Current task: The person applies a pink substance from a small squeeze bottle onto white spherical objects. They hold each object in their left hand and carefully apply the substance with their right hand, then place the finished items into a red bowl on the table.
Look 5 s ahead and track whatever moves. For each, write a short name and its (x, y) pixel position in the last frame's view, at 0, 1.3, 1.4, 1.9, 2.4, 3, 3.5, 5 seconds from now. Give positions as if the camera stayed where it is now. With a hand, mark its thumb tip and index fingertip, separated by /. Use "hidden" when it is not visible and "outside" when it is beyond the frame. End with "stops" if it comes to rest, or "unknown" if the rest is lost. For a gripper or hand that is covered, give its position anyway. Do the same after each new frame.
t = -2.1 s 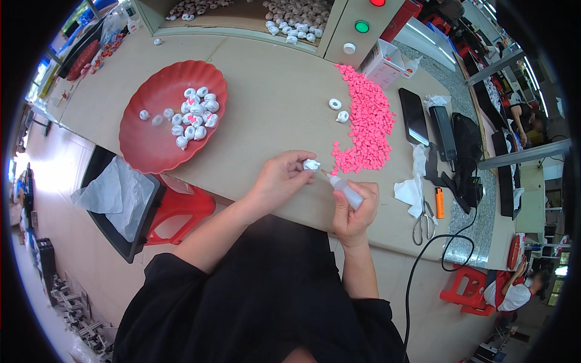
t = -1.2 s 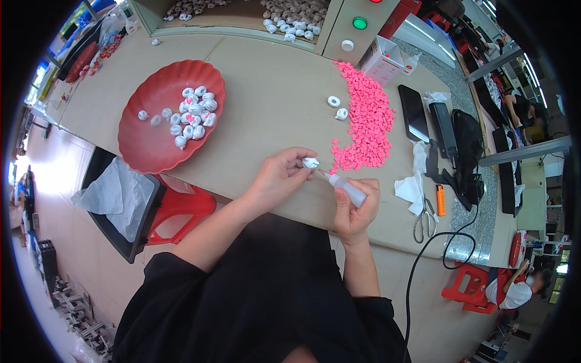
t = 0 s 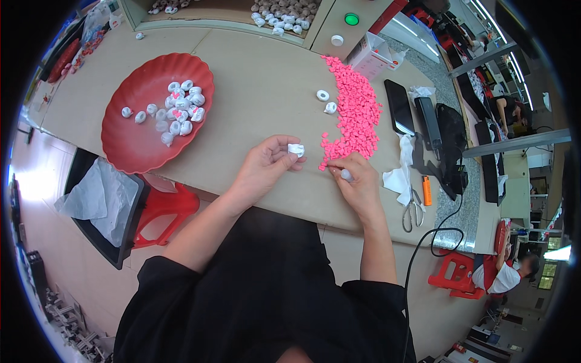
small translucent squeeze bottle: (346, 175) (340, 177) (336, 177) (334, 174) (330, 178) (331, 175) (325, 178) (328, 171)
white rounded piece: (296, 150) (304, 159) (304, 160) (303, 165) (301, 162) (303, 161) (301, 163) hidden
tiny pink piece: (323, 167) (314, 166) (311, 165) (308, 166) (306, 164) (306, 162) (304, 163) hidden
left hand: (295, 155)/(300, 144) (301, 163)/(307, 153) (302, 164)/(309, 154) (301, 167)/(308, 158) (301, 162)/(304, 156) (302, 161)/(305, 155) (301, 160)/(303, 157) (183, 116)/(179, 99)
right hand: (336, 170)/(334, 163) (317, 169)/(320, 163) (314, 167)/(318, 163) (311, 165)/(313, 163) (310, 167)/(309, 162) (311, 165)/(308, 162) (307, 167)/(306, 166) (319, 162)/(324, 154)

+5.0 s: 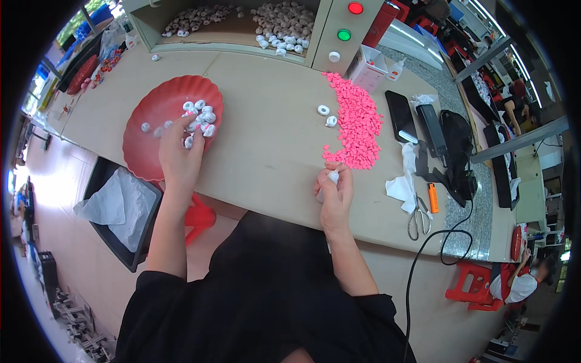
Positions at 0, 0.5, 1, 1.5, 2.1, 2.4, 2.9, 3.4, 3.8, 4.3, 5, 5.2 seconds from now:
small translucent squeeze bottle: (330, 181) (331, 179) (377, 171) (357, 182) (353, 182) (351, 182) (349, 183) (344, 188) (346, 187) (350, 185) (350, 185) (355, 184)
white rounded piece: (323, 111) (324, 111) (310, 166) stops
left hand: (198, 131)/(194, 116) (318, 115)/(329, 103) (310, 173)/(315, 160) (312, 177)/(313, 165) stops
right hand: (320, 172)/(327, 164) (331, 175)/(334, 164) (372, 169)/(379, 161) (348, 182)/(362, 172) (342, 182)/(357, 172) (341, 182)/(355, 173) (338, 183)/(353, 173) (327, 187)/(347, 177) (329, 187)/(348, 177) (336, 186)/(353, 176) (337, 185)/(353, 177) (349, 184)/(361, 175)

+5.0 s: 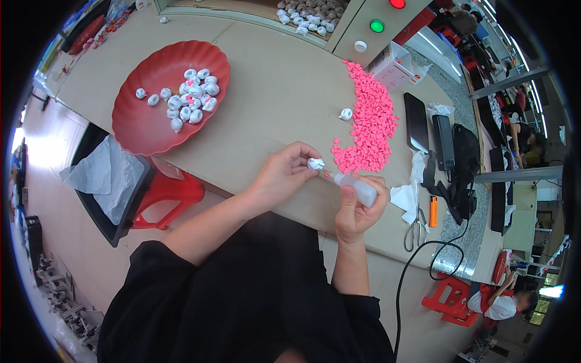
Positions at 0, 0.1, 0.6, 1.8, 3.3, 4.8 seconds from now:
small translucent squeeze bottle: (358, 189) (364, 188) (374, 177) (360, 188) (341, 185) (344, 179)
tiny pink piece: hidden hidden hidden (338, 180) (320, 173) (326, 165)
right hand: (344, 186)/(363, 180) (357, 187)/(371, 179) (379, 175)/(382, 165) (341, 185)/(341, 178) (324, 175)/(324, 168) (330, 169)/(327, 165)

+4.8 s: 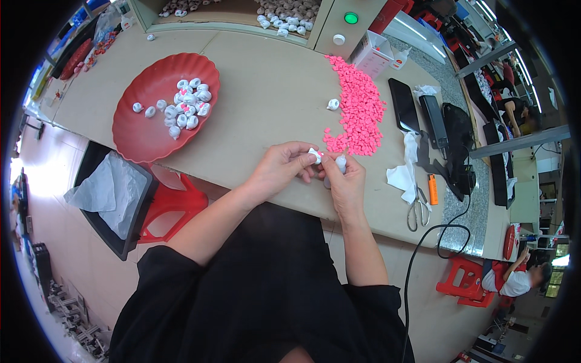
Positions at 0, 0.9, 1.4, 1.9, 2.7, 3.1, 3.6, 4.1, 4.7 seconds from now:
small translucent squeeze bottle: (339, 165) (336, 172) (341, 165) (348, 164) (363, 170) (356, 174) (355, 173) stops
white rounded piece: (315, 156) (312, 155) (256, 118) (171, 80) hidden hidden hidden hidden hidden
white rounded piece: (333, 104) (333, 104) (333, 104) (325, 119) (311, 147) stops
tiny pink piece: (320, 154) (317, 159) (264, 118) hidden hidden hidden hidden hidden hidden
left hand: (314, 157)/(318, 152) (314, 159)/(320, 148) (257, 123)/(253, 105) (332, 115)/(349, 105) (315, 155)/(313, 142) (314, 158)/(314, 147) (314, 158)/(314, 147) unknown
right hand: (324, 157)/(321, 154) (320, 165)/(321, 155) (330, 165)/(337, 152) (356, 159)/(352, 146) (363, 169)/(364, 160) (351, 174)/(360, 167) (348, 174)/(358, 166) (348, 173)/(357, 167) (341, 174)/(354, 167)

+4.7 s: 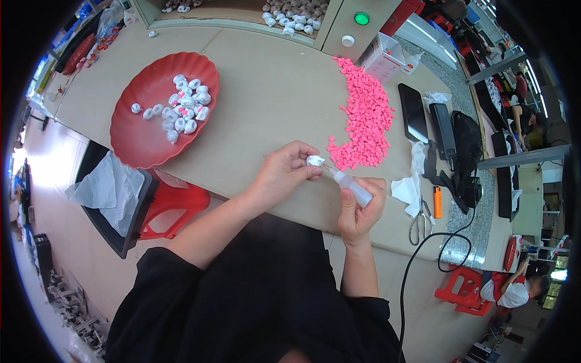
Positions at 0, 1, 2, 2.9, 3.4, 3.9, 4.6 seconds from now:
small translucent squeeze bottle: (354, 189) (355, 189) (354, 188) (377, 177) (376, 177) (353, 180) (347, 180)
tiny pink piece: hidden hidden hidden hidden (357, 164) (324, 171) (320, 168)
right hand: (344, 188)/(358, 181) (344, 187)/(359, 181) (344, 188)/(357, 182) (363, 174)/(375, 170) (360, 167)/(364, 165) (329, 172)/(330, 169) (325, 169)/(326, 164)

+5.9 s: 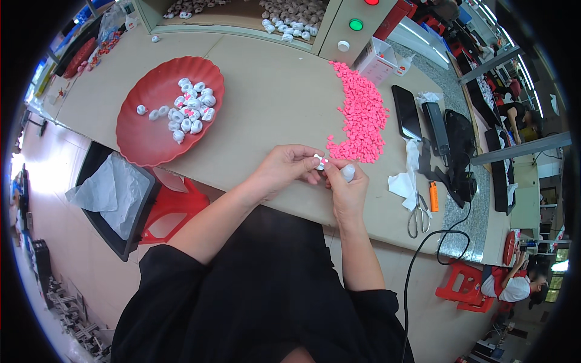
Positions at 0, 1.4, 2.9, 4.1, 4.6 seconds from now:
small translucent squeeze bottle: (347, 173) (374, 185) (373, 172) (385, 172) (364, 184)
bunch of white rounded pieces: (290, 30) (294, 34) (322, 107) (334, 111) (334, 111)
left hand: (318, 159)/(323, 157) (269, 11)/(267, 15) (344, 81)/(342, 81) (320, 161)/(323, 153) (318, 170)/(324, 154)
right hand: (329, 164)/(327, 163) (352, 176)/(354, 175) (361, 162)/(359, 161) (383, 170)/(386, 163) (360, 184)/(369, 176)

